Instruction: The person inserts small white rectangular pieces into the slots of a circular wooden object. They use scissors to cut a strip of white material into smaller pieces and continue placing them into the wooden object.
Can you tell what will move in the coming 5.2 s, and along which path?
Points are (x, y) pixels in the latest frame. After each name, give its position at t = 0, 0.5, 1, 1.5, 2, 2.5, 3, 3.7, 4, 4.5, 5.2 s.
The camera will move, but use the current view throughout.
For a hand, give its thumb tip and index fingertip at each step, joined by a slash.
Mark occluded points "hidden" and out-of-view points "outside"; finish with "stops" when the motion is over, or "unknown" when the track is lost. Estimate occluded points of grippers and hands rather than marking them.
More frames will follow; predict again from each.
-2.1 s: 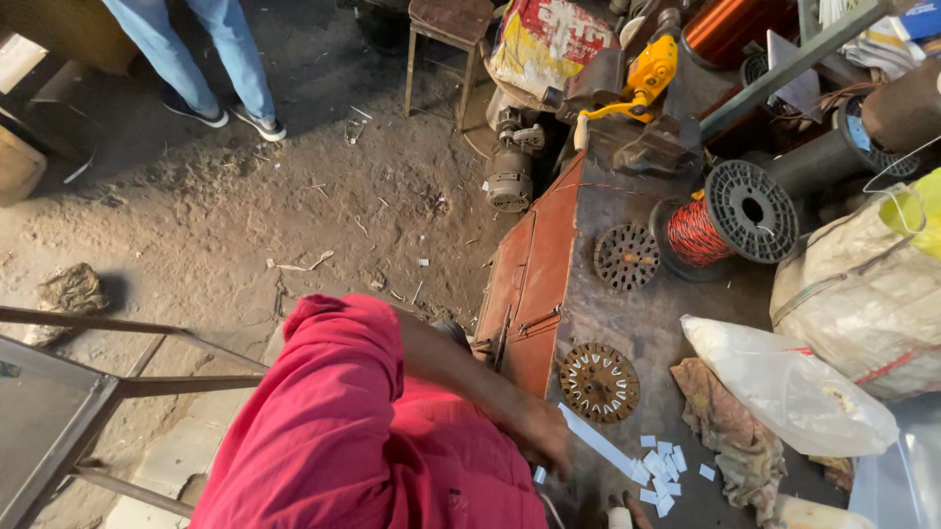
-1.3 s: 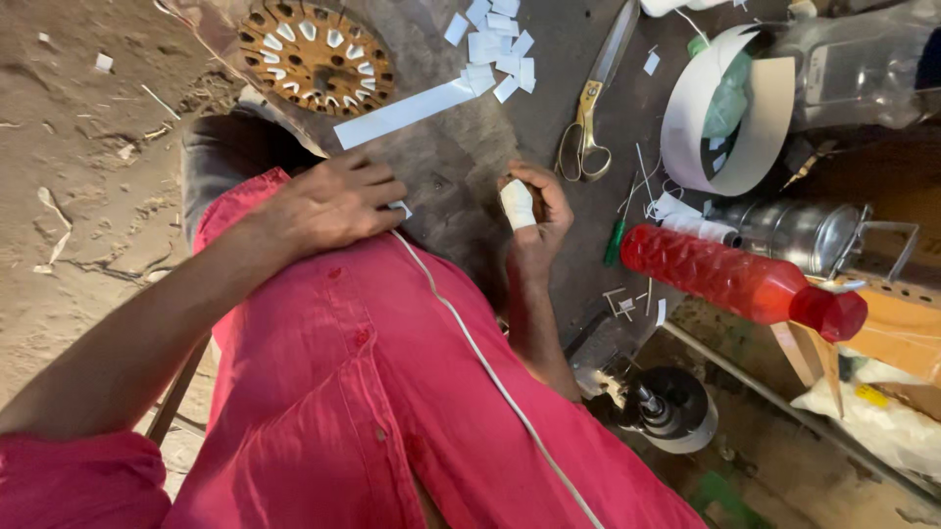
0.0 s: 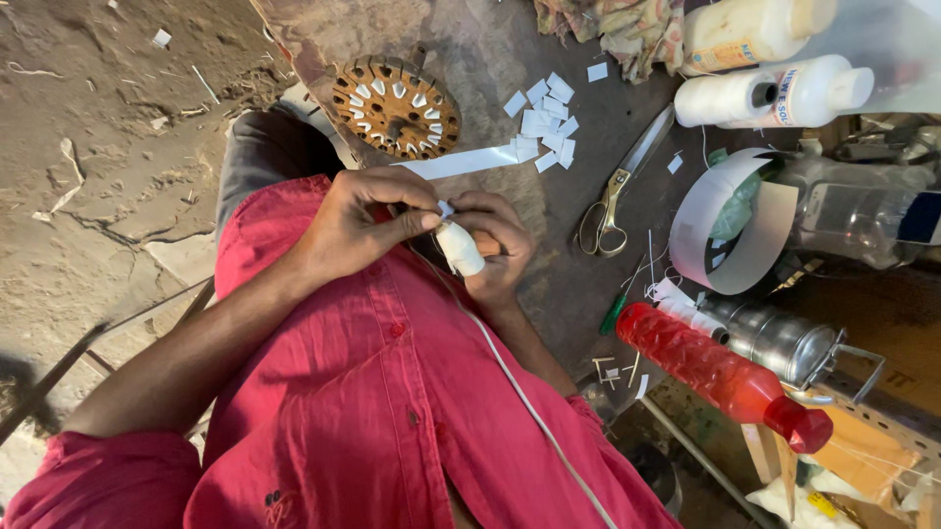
round slotted disc with white inserts: (394, 107) (404, 114) (414, 107) (415, 111) (445, 121) (483, 167) stops
brass-handled scissors: (619, 179) (619, 179) (619, 179) (619, 179) (619, 179) (619, 179) (635, 182) (592, 192) (453, 151) (462, 167) (466, 166)
small white rectangular piece: (444, 209) (461, 145) (436, 89) (449, 101) (465, 114) (447, 102) (437, 73) (440, 68) (436, 71) (433, 89) (441, 99)
left hand: (435, 220)/(436, 211) (380, 60)/(399, 28) (403, 97)/(419, 63) (405, 102)/(420, 70) (447, 120)/(456, 102) (433, 100)/(439, 87) (430, 74)/(432, 59) (435, 72)/(438, 58) (431, 76)/(434, 61) (427, 89)/(432, 75) (436, 96)/(440, 81)
right hand: (443, 232)/(452, 217) (459, 167)/(466, 156) (440, 110)/(446, 100) (438, 92)/(446, 94) (496, 150)/(479, 128) (609, 262)/(631, 249) (626, 262)/(623, 238) (558, 232)/(546, 233) (447, 231)/(473, 234) (435, 233)/(472, 238) (444, 229)/(469, 228)

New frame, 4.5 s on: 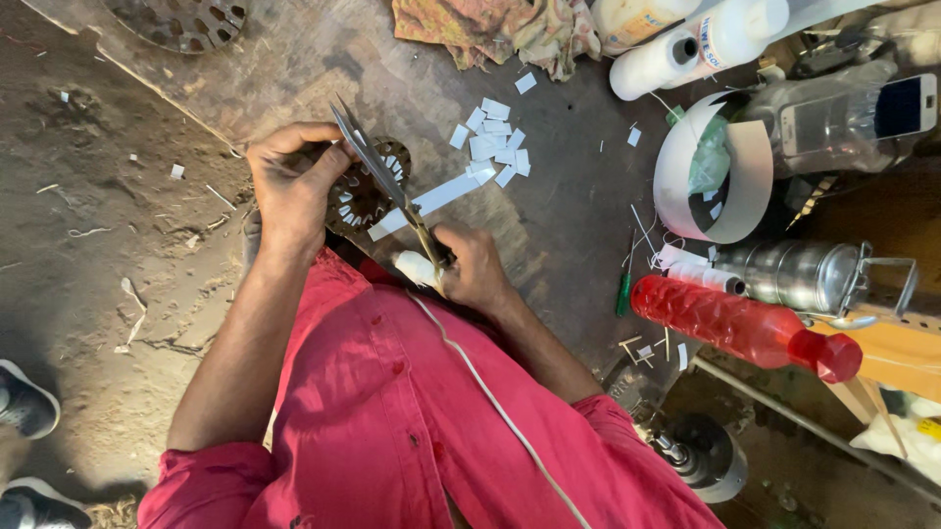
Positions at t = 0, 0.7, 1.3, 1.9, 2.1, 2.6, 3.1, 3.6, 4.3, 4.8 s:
round slotted disc with white inserts: (365, 182) (365, 182) (365, 182) (365, 182) (365, 182) (365, 182) (365, 182) (365, 182) (365, 182) (318, 199)
brass-handled scissors: (400, 200) (405, 198) (461, 178) (452, 176) (444, 172) (433, 168) (400, 154) stops
small white rectangular piece: (350, 147) (359, 152) (368, 152) (364, 160) (360, 156) (359, 153) (372, 151) (385, 150) (386, 154) (378, 171)
left hand: (346, 149)/(343, 137) (355, 152)/(350, 139) (365, 156)/(361, 146) (365, 160)/(362, 151) (364, 157)/(362, 146) (362, 156)/(359, 146) (382, 188)/(400, 171) (372, 148)/(365, 135) (381, 155)/(380, 155) (350, 151)/(335, 110)
right hand: (400, 264)/(438, 257) (410, 259)/(436, 249) (467, 243)/(493, 232) (471, 235)/(475, 218) (460, 232)/(470, 215) (460, 230)/(461, 223) (474, 217)/(455, 207) (391, 183)/(395, 157) (394, 176)/(394, 159) (388, 187)/(388, 176)

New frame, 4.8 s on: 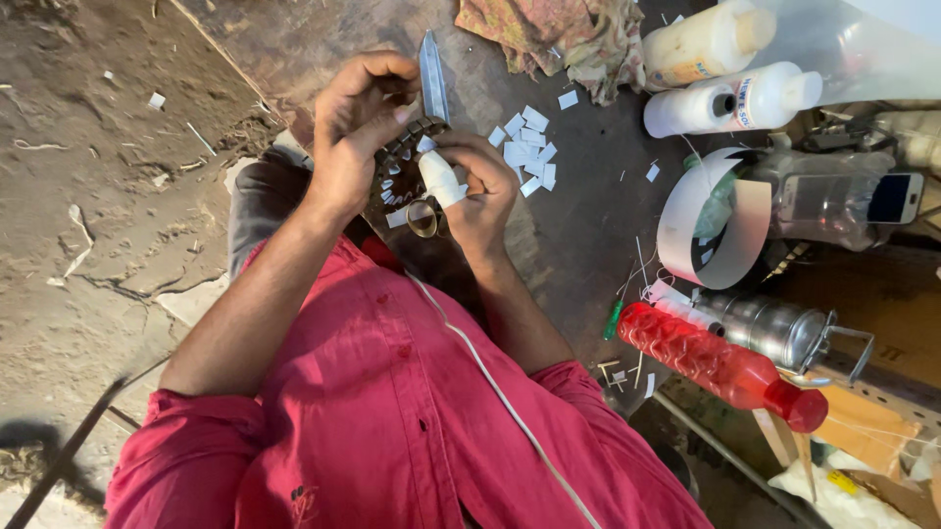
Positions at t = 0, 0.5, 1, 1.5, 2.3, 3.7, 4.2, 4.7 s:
round slotted disc with white inserts: (401, 162) (408, 153) (403, 128) (396, 165) (393, 175) (420, 167) stops
left hand: (408, 116)/(409, 70) (415, 130)/(420, 85) (418, 130)/(432, 85) (399, 170)/(383, 142) (420, 183)/(386, 150) (436, 187)/(419, 159) (437, 183)/(421, 157) (432, 186)/(432, 176)
right hand: (431, 163)/(433, 153) (435, 161)/(438, 154) (430, 156)/(438, 140) (468, 188)/(457, 170) (459, 136)/(450, 132) (483, 162)/(474, 163) stops

